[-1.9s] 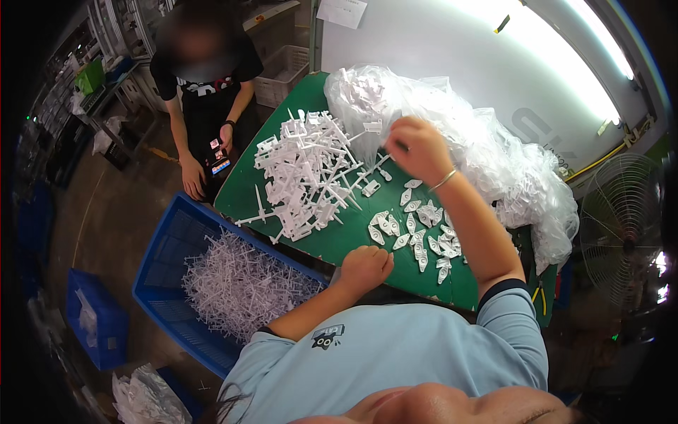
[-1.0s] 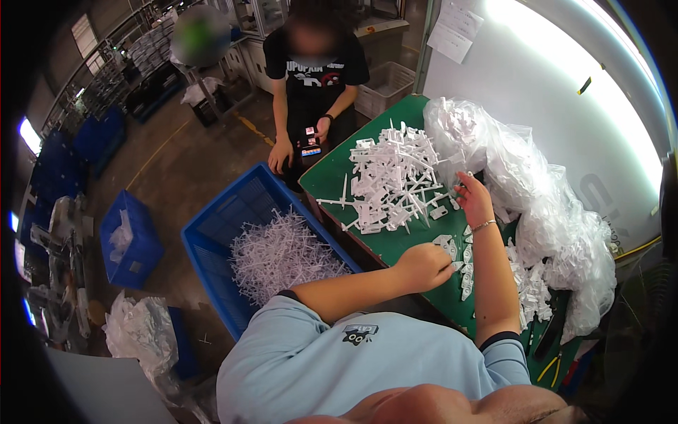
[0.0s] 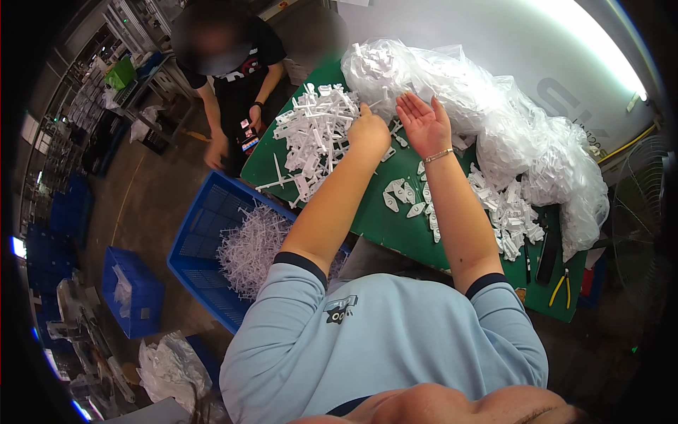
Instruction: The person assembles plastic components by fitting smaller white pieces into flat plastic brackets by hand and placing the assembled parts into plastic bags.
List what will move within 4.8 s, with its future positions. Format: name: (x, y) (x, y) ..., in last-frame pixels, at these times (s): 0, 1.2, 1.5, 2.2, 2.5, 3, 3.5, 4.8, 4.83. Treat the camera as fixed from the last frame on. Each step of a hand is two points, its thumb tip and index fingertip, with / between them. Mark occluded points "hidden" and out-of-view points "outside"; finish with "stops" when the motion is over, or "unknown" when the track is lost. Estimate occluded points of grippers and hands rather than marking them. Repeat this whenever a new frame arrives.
left hand: (379, 129)/(371, 123) (341, 53)/(338, 51) (352, 74)/(352, 74) (340, 46)/(334, 46) (342, 31)/(327, 26) (388, 156)/(386, 122) (380, 198)/(384, 176) (481, 192)/(482, 184) (480, 191)/(480, 184)
right hand: (434, 96)/(408, 94) (445, 84)/(411, 78) (445, 91)/(412, 84) (447, 90)/(415, 85) (442, 70)/(412, 67) (466, 117)/(436, 107) (469, 249)/(480, 228) (484, 209)/(490, 195) (484, 209)/(489, 195)

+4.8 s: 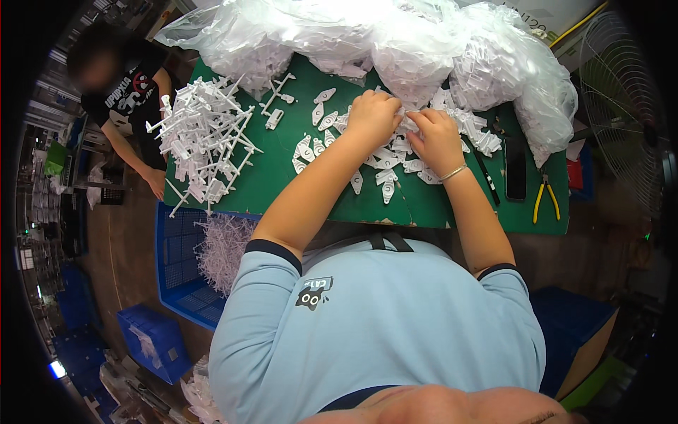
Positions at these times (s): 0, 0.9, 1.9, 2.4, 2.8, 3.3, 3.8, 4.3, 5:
handful of small white plastic pieces: hidden (389, 109) (344, 141) (342, 131) (344, 133) (336, 136) (339, 131) (334, 132) (344, 131)
left hand: (400, 115)/(399, 106) (392, 125)/(393, 113) (342, 114)/(358, 116) (328, 111)/(351, 109) (336, 113)/(355, 111) (331, 108)/(337, 123) (331, 111)/(347, 110) (325, 108)/(344, 109) (334, 111)/(349, 109)
right hand: (412, 134)/(412, 116) (429, 134)/(431, 128) (397, 119)/(391, 107) (393, 126)/(380, 100) (385, 111)/(380, 92) (420, 132)/(415, 123) (418, 138)/(416, 129) (406, 122)/(406, 114) (388, 103)/(393, 97)

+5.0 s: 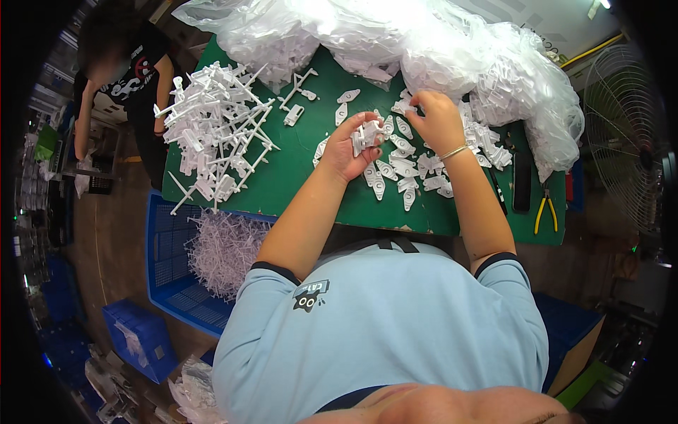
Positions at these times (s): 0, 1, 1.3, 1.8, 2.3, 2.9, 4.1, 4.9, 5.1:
handful of small white plastic pieces: (367, 136) (367, 130) (368, 127) (372, 88) (356, 94) stops
small bunch of white plastic pieces: hidden hidden hidden hidden hidden hidden (438, 148) (459, 122) (458, 116)
left hand: (358, 114)/(373, 114) (354, 113)/(366, 110) (355, 111)/(369, 105) (360, 69)/(378, 68) (347, 73)/(364, 74) stops
right hand: (411, 112)/(417, 106) (414, 118)/(411, 104) (413, 119)/(410, 106) (420, 109)/(424, 100) (400, 83)/(401, 74) (427, 118)/(424, 110) (443, 153)/(441, 144) (456, 130)/(456, 106) (465, 110)/(454, 100)

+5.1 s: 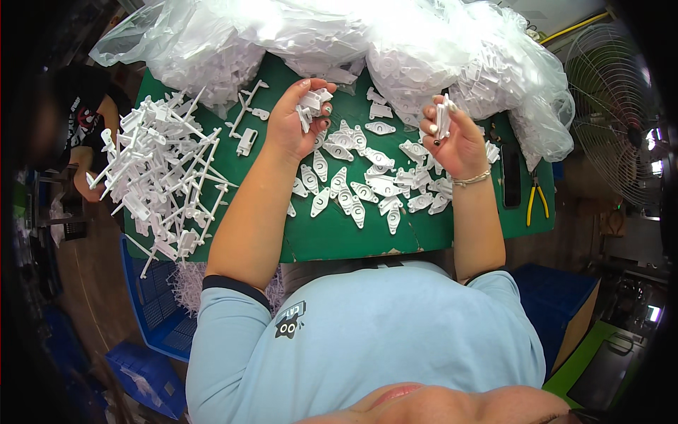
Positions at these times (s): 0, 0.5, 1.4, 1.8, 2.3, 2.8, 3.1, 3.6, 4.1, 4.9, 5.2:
handful of small white plastic pieces: (312, 106) (313, 105) (320, 106) (316, 110) (318, 110) (284, 99) (130, 10) hidden hidden hidden hidden
small bunch of white plastic pieces: (442, 119) (370, 113) (376, 92) outside hidden hidden hidden hidden hidden hidden hidden
right hand: (450, 112)/(436, 99) (381, 115)/(376, 104) (351, 102)/(364, 85) (347, 4)/outside outside (396, 215)/(400, 213) (392, 215)/(396, 212) stops

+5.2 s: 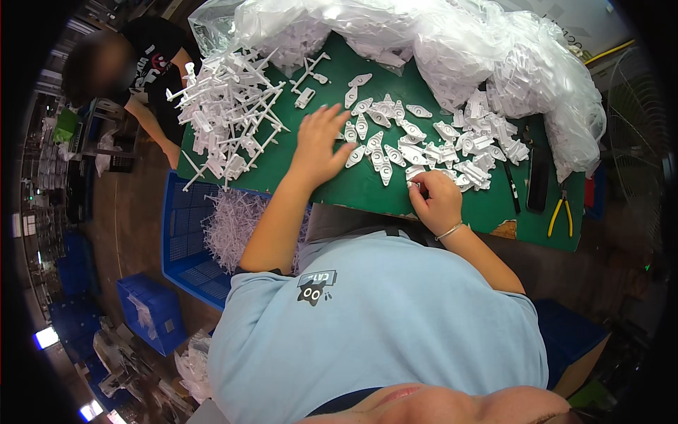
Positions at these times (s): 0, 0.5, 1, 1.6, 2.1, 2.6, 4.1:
bunch of white plastic clips: hidden hidden hidden (446, 152) (471, 142) (481, 148) (462, 156)
few small white plastic pieces: hidden hidden hidden hidden hidden (417, 138) (457, 132)
group of flat white oval brackets: (358, 129) (343, 123) (329, 123) stops
left hand: (352, 145)/(349, 114) (380, 130)/(374, 95) (389, 137)/(401, 130) (399, 130)/(400, 118) (430, 153)/(433, 142) (426, 139)/(432, 130) (453, 155)/(460, 119)
right hand: (415, 184)/(418, 182) (412, 185)/(416, 185) (413, 185)/(416, 185) (454, 157)/(453, 145) (473, 152)/(473, 134) (484, 154)/(481, 135) (481, 146)/(467, 128)

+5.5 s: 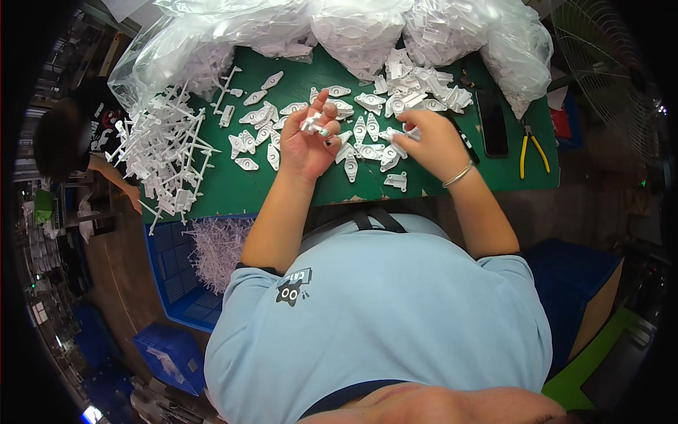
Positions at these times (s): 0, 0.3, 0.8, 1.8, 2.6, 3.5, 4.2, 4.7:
bunch of white plastic clips: (407, 134) (403, 124) (445, 132) (398, 159) (382, 132) (414, 85) (414, 137) (447, 140)
few small white plastic pieces: (314, 125) (315, 136) (314, 148) hidden (288, 117) hidden hidden hidden
left hand: (304, 111)/(327, 93) (303, 122)/(323, 104) (307, 138)/(309, 110) (335, 138)/(326, 133) (290, 126)/(292, 108) (368, 150)/(363, 140) (390, 128)/(378, 124) (397, 142)/(389, 130)
right hand: (400, 136)/(401, 117) (401, 131)/(399, 112) (450, 113)/(436, 102) (400, 164)/(406, 154) (371, 138)/(375, 126) (417, 92)/(413, 79) (431, 110)/(409, 107) (453, 118)/(447, 108)

